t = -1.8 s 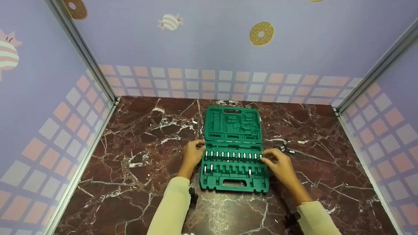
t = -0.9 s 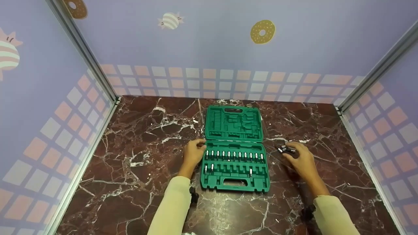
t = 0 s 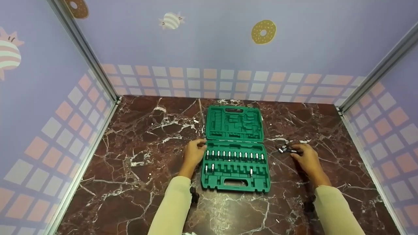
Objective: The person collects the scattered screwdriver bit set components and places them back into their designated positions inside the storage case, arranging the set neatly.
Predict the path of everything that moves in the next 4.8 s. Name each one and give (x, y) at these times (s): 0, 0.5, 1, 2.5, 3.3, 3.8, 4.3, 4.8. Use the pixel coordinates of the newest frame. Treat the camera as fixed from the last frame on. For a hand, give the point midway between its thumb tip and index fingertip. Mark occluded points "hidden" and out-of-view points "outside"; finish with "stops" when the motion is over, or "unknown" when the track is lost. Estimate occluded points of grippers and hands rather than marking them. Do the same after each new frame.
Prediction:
silver socket screwdriver bit: (293, 151) (293, 151) (293, 152) (277, 153) (254, 157) (238, 160) (226, 165) (222, 166)
right hand: (289, 147) (290, 149) (291, 149) (274, 151) (250, 155) (235, 159) (223, 162) (218, 163)

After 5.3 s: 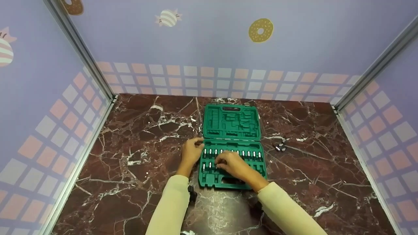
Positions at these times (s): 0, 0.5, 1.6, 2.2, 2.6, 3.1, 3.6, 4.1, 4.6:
right hand: (213, 162) (213, 160) (215, 160) (238, 154) (258, 151) (275, 147) (279, 147) stops

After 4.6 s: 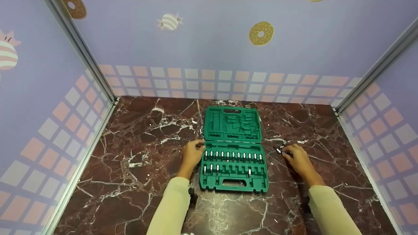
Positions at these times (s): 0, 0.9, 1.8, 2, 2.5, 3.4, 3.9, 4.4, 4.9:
silver socket screwdriver bit: (283, 152) (281, 154) (267, 154) (262, 155) (246, 160) (228, 166) (225, 167) stops
right hand: (280, 151) (279, 151) (263, 152) (258, 152) (243, 157) (225, 163) (221, 164) stops

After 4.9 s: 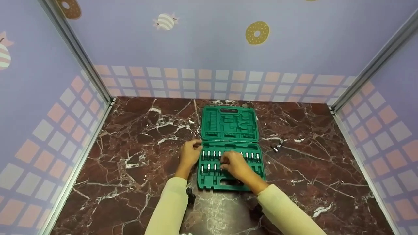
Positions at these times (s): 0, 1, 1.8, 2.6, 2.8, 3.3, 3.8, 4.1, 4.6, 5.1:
right hand: (219, 162) (221, 162) (245, 152) (268, 146) (270, 146) (272, 146) (273, 147) (273, 147) (272, 147) (267, 147)

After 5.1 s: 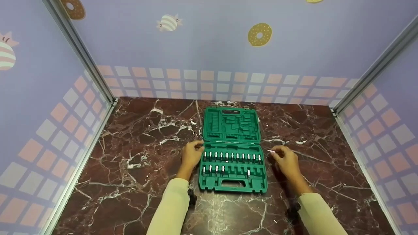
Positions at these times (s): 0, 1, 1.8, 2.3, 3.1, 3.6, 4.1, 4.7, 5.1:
silver socket screwdriver bit: (272, 151) (252, 158) (236, 164) (231, 168) stops
right hand: (269, 148) (247, 155) (232, 162) (227, 165) (225, 163) (226, 163) (229, 163) (255, 155) (268, 148)

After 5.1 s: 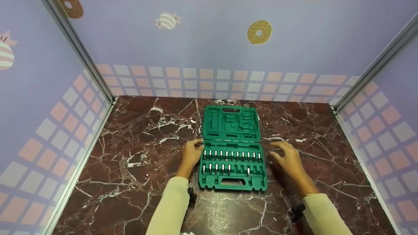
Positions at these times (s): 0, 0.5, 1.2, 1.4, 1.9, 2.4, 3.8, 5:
silver socket screwdriver bit: (281, 145) (281, 145) (281, 145) (281, 145) (282, 146) (282, 147) (265, 153) (240, 164)
right hand: (268, 146) (278, 143) (278, 143) (278, 143) (278, 144) (279, 145) (261, 150) (237, 161)

